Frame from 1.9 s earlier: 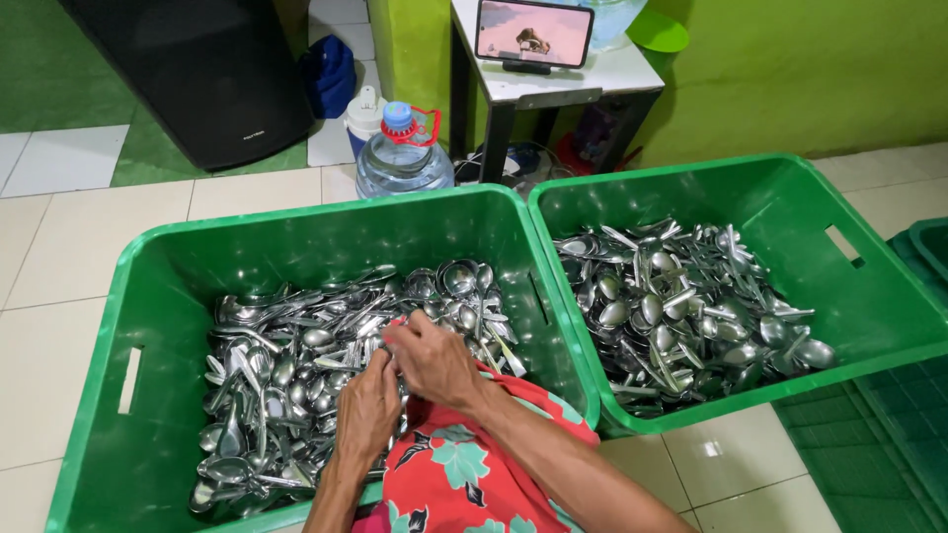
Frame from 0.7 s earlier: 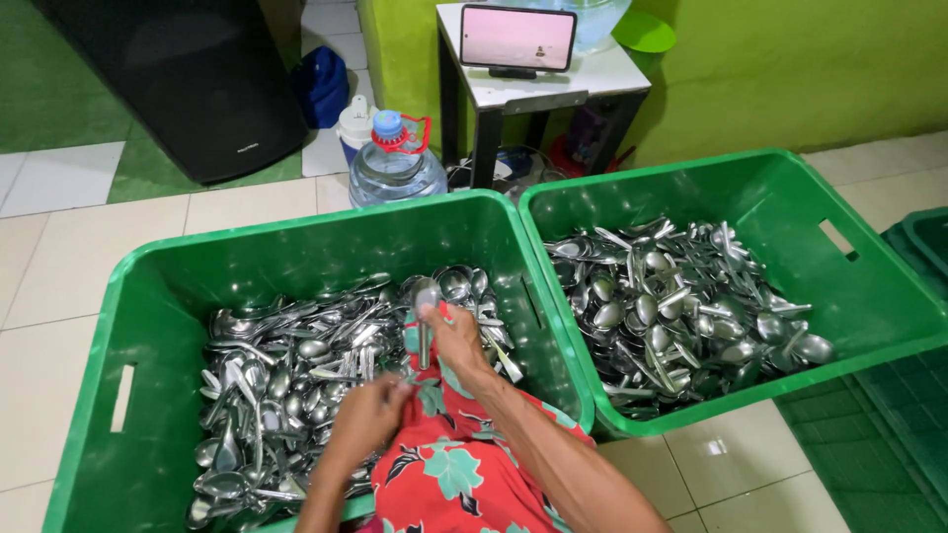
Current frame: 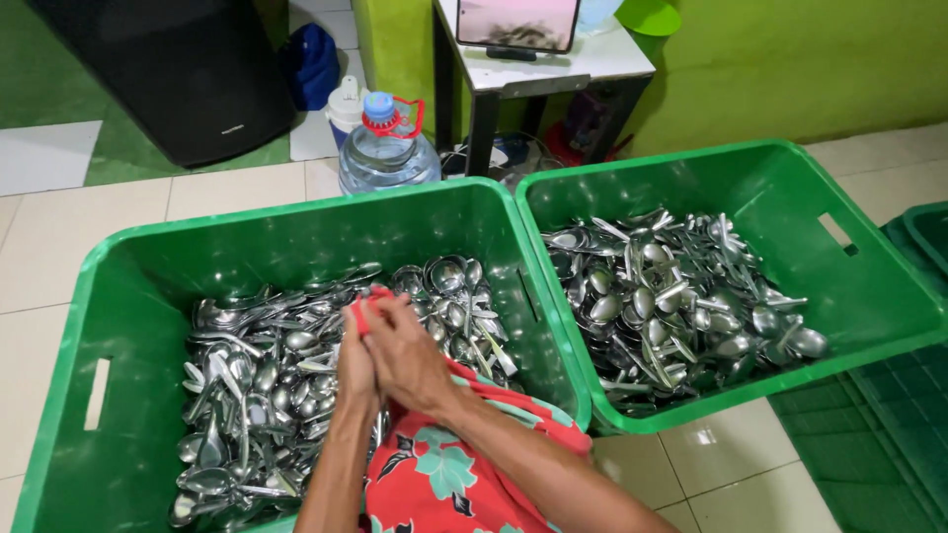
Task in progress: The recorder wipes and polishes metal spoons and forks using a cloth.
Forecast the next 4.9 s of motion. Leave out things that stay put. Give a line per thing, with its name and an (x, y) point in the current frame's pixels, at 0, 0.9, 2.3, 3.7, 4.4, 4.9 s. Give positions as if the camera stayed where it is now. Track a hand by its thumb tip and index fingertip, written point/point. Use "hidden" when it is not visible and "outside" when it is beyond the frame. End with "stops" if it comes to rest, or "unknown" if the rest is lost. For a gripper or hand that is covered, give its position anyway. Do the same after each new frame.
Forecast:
bunch of metal spoons: (369, 338) (346, 337) (327, 346) (333, 355) (389, 362) (382, 341)
left hand: (338, 305)/(378, 305) (323, 315)/(341, 299) (301, 321)/(322, 310) (303, 321)/(315, 312) (383, 329)/(388, 308) (390, 323)/(385, 309)
right hand: (369, 336)/(360, 312) (361, 374)/(378, 371) (370, 406)/(365, 399) (384, 355)/(389, 348) (403, 325)/(377, 304) (405, 325)/(373, 302)

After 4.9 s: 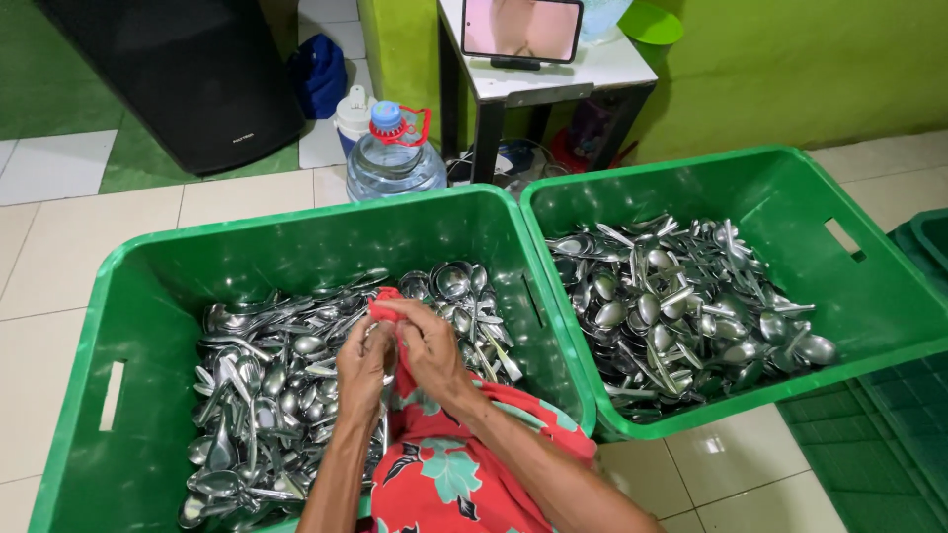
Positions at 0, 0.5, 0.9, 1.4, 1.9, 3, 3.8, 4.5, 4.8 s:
red floral cloth: (459, 447) (461, 460) (456, 458) (457, 459) (455, 464) (457, 456) (457, 468) (455, 447) (455, 452)
bunch of metal spoons: (382, 343) (338, 343) (342, 363) (378, 376) (322, 354) (360, 354) (336, 365) (377, 365) (378, 348)
left hand: (390, 326)/(385, 312) (313, 321)/(317, 316) (315, 326)/(344, 315) (348, 325)/(365, 301) (305, 326)/(336, 305) (349, 337)/(358, 336) (325, 332)/(313, 322) (372, 337)/(380, 315) (370, 329)/(350, 298)
right hand: (404, 327)/(372, 304) (364, 368)/(357, 354) (383, 343)/(382, 340) (396, 342)/(371, 324) (359, 394)/(326, 362) (373, 364)/(381, 360) (364, 382)/(371, 389) (396, 310)/(401, 312) (390, 318)/(367, 311)

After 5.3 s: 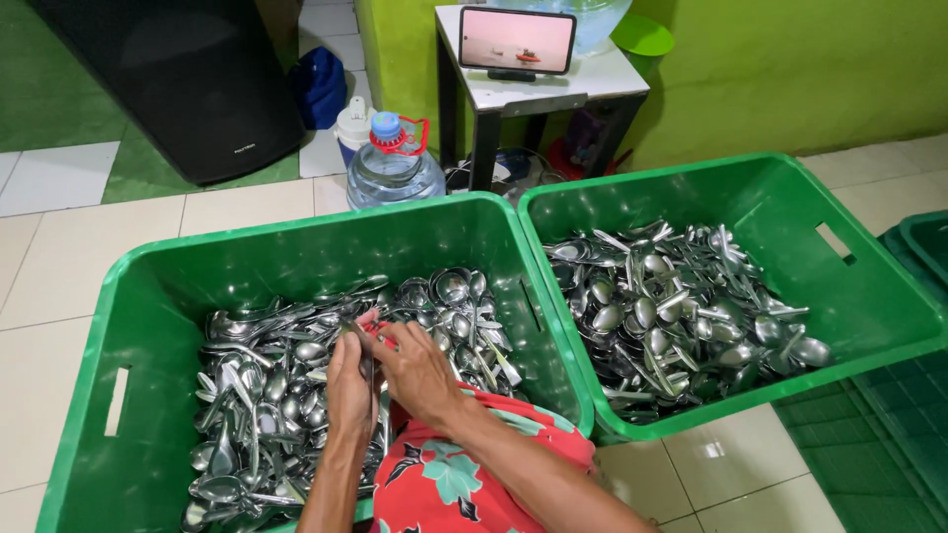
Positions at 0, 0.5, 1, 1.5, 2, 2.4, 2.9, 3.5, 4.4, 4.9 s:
red floral cloth: (459, 462) (461, 449) (462, 460) (461, 460) (462, 457) (461, 454) (459, 458) (460, 457) (444, 433) (441, 422)
bunch of metal spoons: (366, 358) (379, 350) (401, 376) (364, 372) (401, 391) (355, 359) (338, 353) (345, 337) hidden hidden
left hand: (351, 336)/(366, 315) (367, 329)/(358, 295) (374, 333)/(396, 313) (341, 332)/(365, 313) (384, 344)/(395, 319) (335, 339)/(348, 320) (299, 341)/(316, 333) (307, 348)/(304, 347) (406, 339)/(404, 350) (359, 327)/(357, 328)
right hand: (386, 355)/(367, 339) (391, 341)/(383, 311) (386, 354)/(385, 361) (393, 344)/(389, 358) (392, 345)/(391, 335) (378, 360)/(371, 330) (376, 376)/(391, 372) (413, 356)/(400, 342) (408, 318)/(430, 300) (426, 312)/(425, 311)

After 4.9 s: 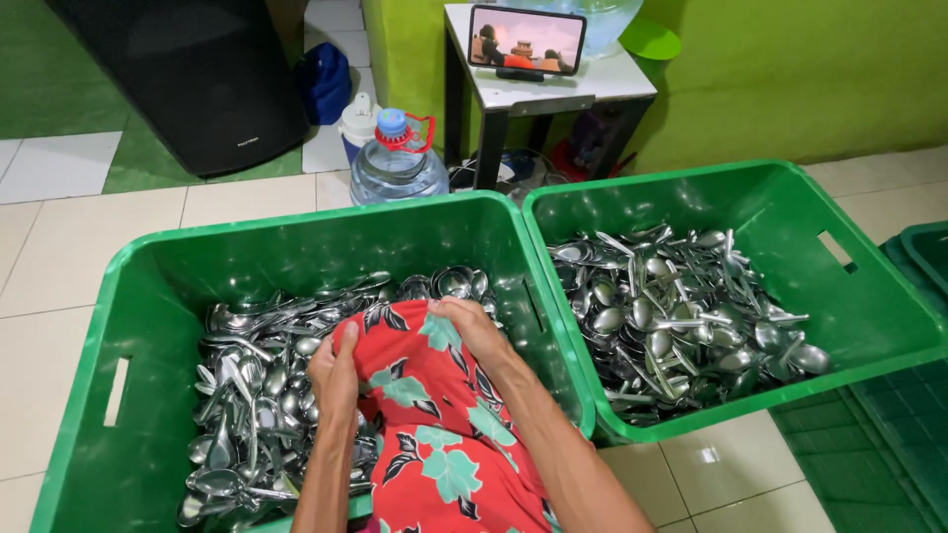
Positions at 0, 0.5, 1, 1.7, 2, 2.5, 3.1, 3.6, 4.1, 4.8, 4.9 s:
red floral cloth: (441, 422) (461, 435) (462, 451) (464, 436) (465, 424) (457, 404) (468, 411) (459, 425) (457, 430) (468, 445) (466, 443)
bunch of metal spoons: hidden hidden hidden hidden hidden hidden hidden (330, 352) (386, 312) (440, 339) (440, 335)
left hand: (362, 325)/(359, 326) (314, 343)/(319, 339) (355, 378)/(355, 379) (363, 382)/(362, 374) (354, 380)/(357, 371) (354, 377)/(352, 377) (341, 386)/(333, 388) (318, 363)/(316, 369) (375, 349)/(396, 348) (428, 370)/(433, 391) (418, 366)/(430, 382)
right hand: (428, 312)/(427, 311) (473, 291)/(475, 304) (428, 317)/(441, 305) (420, 369)/(404, 346) (422, 338)/(399, 324) (448, 308)/(454, 294) (472, 298)/(476, 296) (479, 310)/(478, 295) (468, 304)/(465, 283) (469, 310)/(458, 290) (475, 312)/(463, 289)

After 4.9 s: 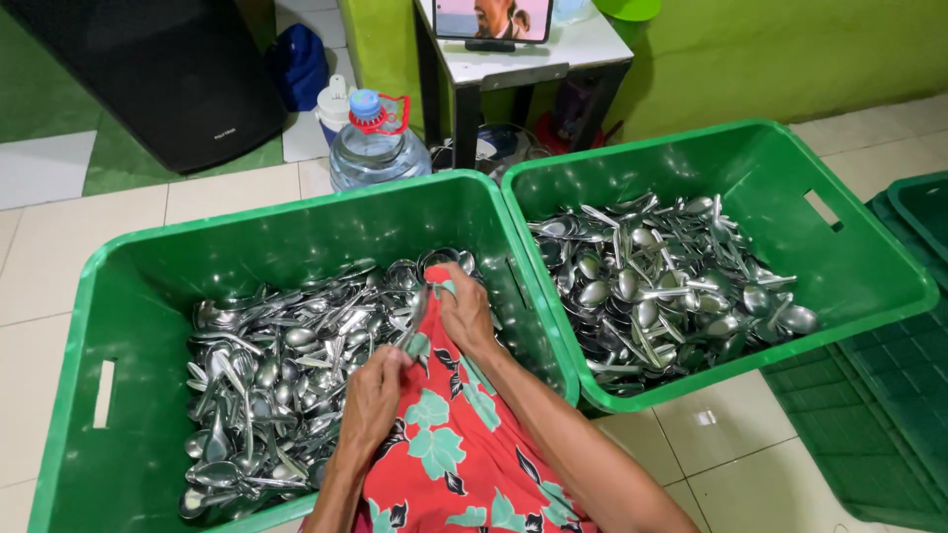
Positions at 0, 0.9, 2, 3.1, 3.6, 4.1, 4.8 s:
bunch of metal spoons: (415, 320) (389, 341) (422, 351) (416, 339) (420, 328) (425, 319) (428, 313)
left hand: (392, 353)/(408, 368) (387, 357)/(393, 358) (401, 348)/(365, 322) (409, 363)/(412, 348) (419, 362)/(430, 378) (414, 364)/(423, 381) (411, 365)/(415, 353)
right hand: (450, 294)/(436, 272) (406, 321)/(400, 312) (425, 285)/(422, 286) (410, 296)/(417, 296) (423, 291)/(427, 280) (423, 283)/(421, 283) (434, 275)/(436, 281)

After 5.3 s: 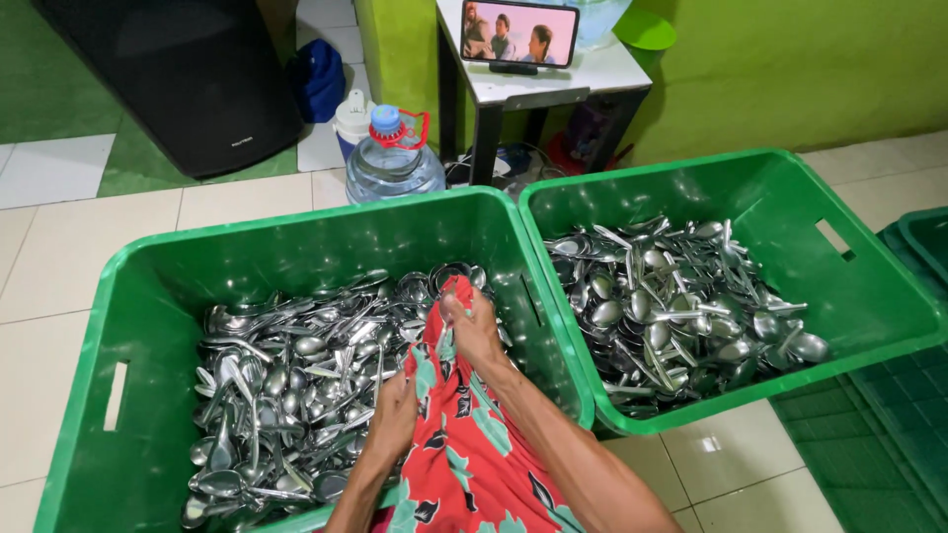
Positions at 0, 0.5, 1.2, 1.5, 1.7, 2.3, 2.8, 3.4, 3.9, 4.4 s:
red floral cloth: (459, 429) (460, 425) (461, 432) (461, 445) (458, 439) (458, 445) (459, 449) (459, 436) (460, 454) (464, 452)
bunch of metal spoons: (443, 329) (424, 355) (399, 309) (404, 331) (414, 329) (408, 329) (395, 337) (409, 314) (385, 311) (373, 322)
left hand: (419, 376)/(426, 396) (426, 379)/(436, 378) (387, 346)/(401, 351) (395, 354)/(404, 365) (398, 361)/(409, 372) (388, 357)/(402, 364) (390, 358)/(395, 363) (401, 358)/(409, 366) (395, 350)/(409, 374) (389, 324)/(387, 326)
right hand: (449, 301)/(446, 304) (471, 291)/(477, 288) (455, 293)/(453, 281) (416, 323)/(417, 322) (440, 298)/(438, 298) (438, 304)/(439, 301) (416, 324)/(396, 300) (447, 292)/(437, 291) (401, 331)/(388, 322) (393, 346)/(400, 343)

